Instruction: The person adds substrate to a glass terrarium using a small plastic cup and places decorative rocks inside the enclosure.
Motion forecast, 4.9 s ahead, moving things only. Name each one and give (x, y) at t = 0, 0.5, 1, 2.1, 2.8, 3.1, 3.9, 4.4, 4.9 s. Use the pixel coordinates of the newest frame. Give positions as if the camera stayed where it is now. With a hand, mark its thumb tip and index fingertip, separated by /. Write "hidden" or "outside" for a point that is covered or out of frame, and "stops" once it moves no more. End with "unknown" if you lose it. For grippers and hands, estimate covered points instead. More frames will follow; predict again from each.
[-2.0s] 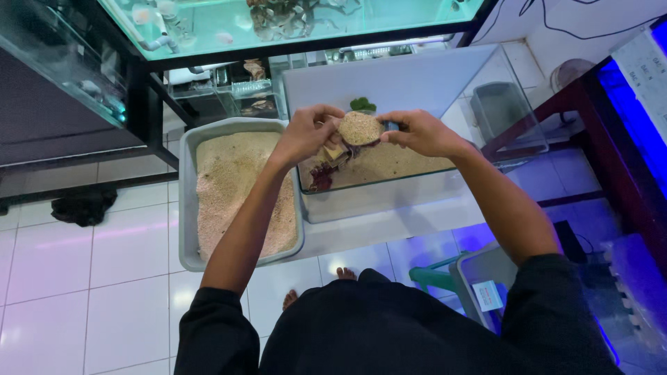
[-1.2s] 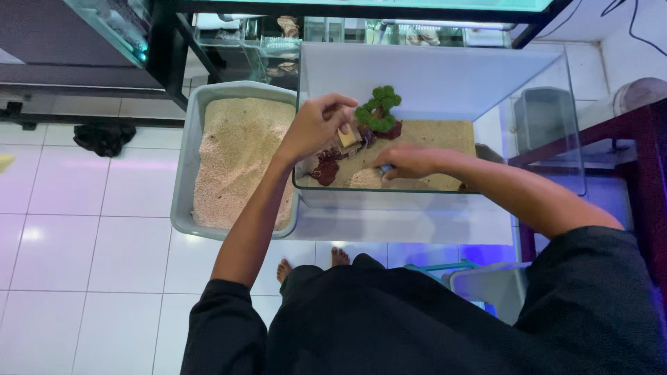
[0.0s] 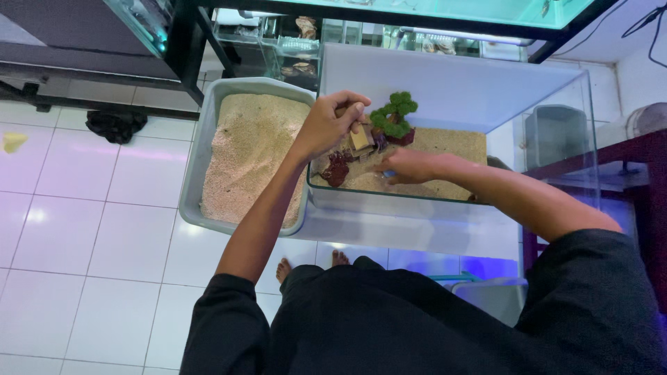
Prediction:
clear cut-bottle scoop with blue cap: (379, 175) (370, 169) (366, 166) (335, 170) (399, 138) (382, 157) (372, 131) (348, 127) (345, 126)
left hand: (359, 111)/(369, 109) (358, 108)/(366, 106) (357, 108)/(367, 107) (357, 108)/(366, 106) (391, 158)/(395, 116) (376, 187)/(385, 136) (376, 157)/(373, 114) (364, 145)/(346, 105) (363, 144)/(342, 104)
right hand: (387, 190)/(377, 178) (375, 187)/(366, 178) (372, 186)/(366, 176) (345, 186)/(330, 169) (420, 153)/(421, 133) (393, 174)/(396, 153) (385, 184)/(371, 177) (385, 203)/(374, 203) (351, 207)/(336, 207)

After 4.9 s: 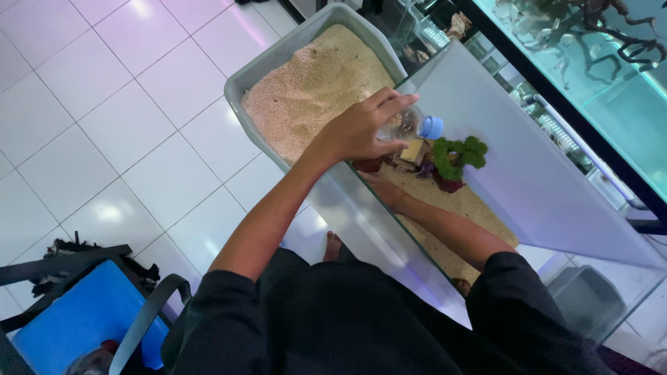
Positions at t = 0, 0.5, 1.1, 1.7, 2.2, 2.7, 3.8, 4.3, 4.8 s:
right hand: (356, 197)/(345, 187) (357, 175)/(347, 160) (361, 179)/(356, 156) (358, 164)/(364, 154) (354, 164)/(366, 154) (377, 182)/(361, 172) (362, 182)/(347, 168) (372, 186)/(357, 173) (389, 221)/(370, 208)

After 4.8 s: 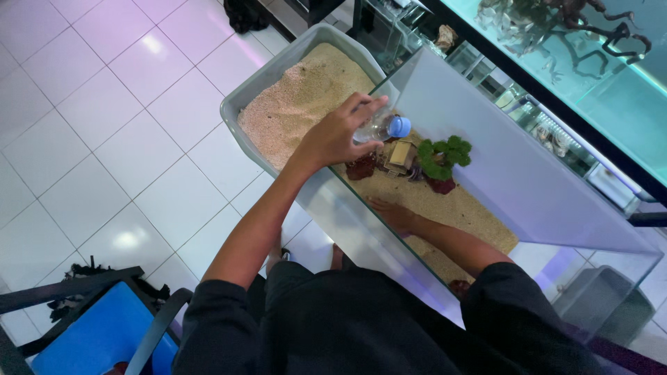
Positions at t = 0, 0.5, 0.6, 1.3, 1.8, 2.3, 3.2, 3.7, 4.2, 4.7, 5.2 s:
clear cut-bottle scoop with blue cap: (377, 126) (377, 125) (379, 125) (377, 125) (379, 125) (377, 126) (380, 127) (380, 126) (383, 128) (382, 144) (385, 190)
left hand: (382, 152)/(390, 101) (384, 151)/(390, 100) (385, 152)/(391, 101) (386, 151)/(390, 100) (385, 151)/(389, 102) (384, 151)/(387, 102) (385, 153)/(390, 104) (386, 153)/(392, 104) (385, 156)/(395, 108) (373, 170)/(393, 125) (375, 209)/(400, 171)
right hand: (382, 226)/(363, 214) (372, 213)/(354, 198) (371, 211)/(352, 195) (358, 185)/(340, 174) (376, 229)/(366, 218) (369, 212)/(357, 200) (375, 238)/(358, 216) (385, 228)/(366, 214) (383, 221)/(377, 215) (392, 190)/(418, 150) (377, 211)/(399, 191)

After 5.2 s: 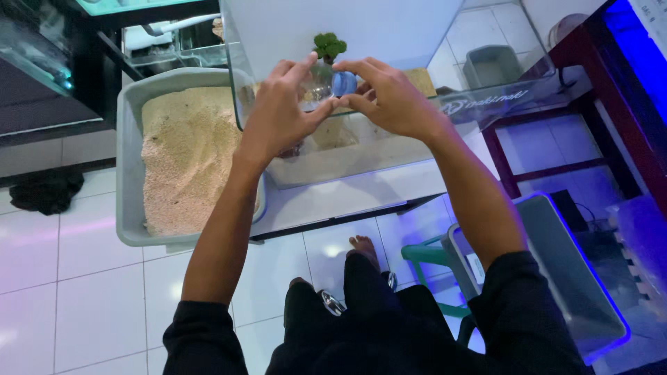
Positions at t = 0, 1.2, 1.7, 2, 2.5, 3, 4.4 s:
clear cut-bottle scoop with blue cap: (325, 83) (366, 230) (374, 225) (376, 224) (369, 223) (365, 225) (361, 228)
left hand: (337, 104)/(316, 57) (375, 247)/(366, 217) (385, 244)/(366, 209) (388, 244)/(365, 205) (383, 243)/(362, 207) (379, 245)/(360, 211) (366, 250)/(351, 216)
right hand: (340, 105)/(334, 73) (374, 240)/(370, 215) (388, 228)/(383, 213) (390, 227)/(385, 212) (385, 227)/(380, 212) (382, 228)/(378, 214) (381, 229)/(376, 216)

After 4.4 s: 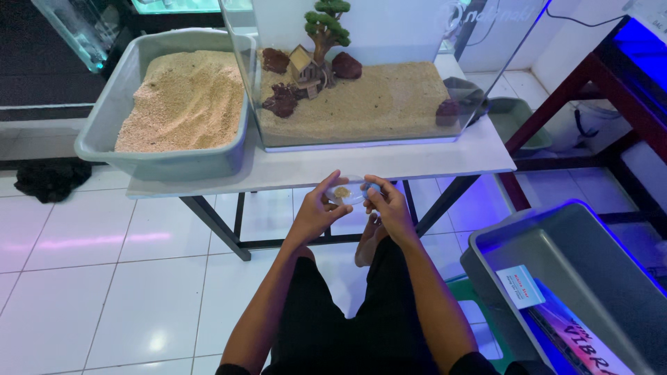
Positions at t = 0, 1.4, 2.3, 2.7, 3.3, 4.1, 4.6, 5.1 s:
clear cut-bottle scoop with blue cap: (349, 192) (290, 171) (144, 80) (115, 31) (150, 95) (163, 129) (142, 59) outside
left hand: (353, 217)/(339, 177) (283, 190)/(265, 157) (127, 94)/(111, 75) (88, 35)/(80, 21) (82, 96)/(89, 88) (90, 92)/(98, 87) (97, 50)/(114, 60) outside
right hand: (372, 195)/(369, 182) (306, 184)/(304, 170) (168, 94)/(163, 83) (141, 48)/(137, 38) (161, 110)/(158, 97) (178, 132)/(183, 133) (165, 75)/(171, 72) outside

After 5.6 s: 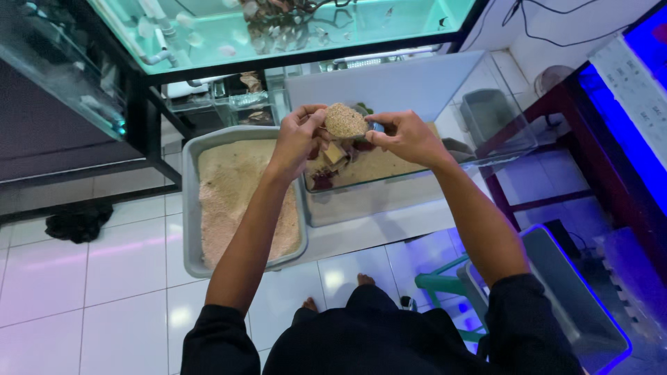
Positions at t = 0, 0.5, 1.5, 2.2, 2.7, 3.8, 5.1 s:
clear cut-bottle scoop with blue cap: (349, 122) (387, 149) (402, 149) (435, 149) (464, 149) (402, 116) (246, 197)
left hand: (323, 118)/(326, 116) (361, 135)/(357, 131) (347, 148)/(347, 142) (390, 140)/(390, 133) (414, 136)/(416, 130) (372, 128)/(362, 117) (192, 242)/(194, 235)
right hand: (370, 142)/(367, 126) (409, 158)/(399, 143) (421, 154)/(413, 146) (455, 152)/(445, 144) (480, 153)/(472, 145) (424, 135)/(414, 119) (255, 207)/(254, 194)

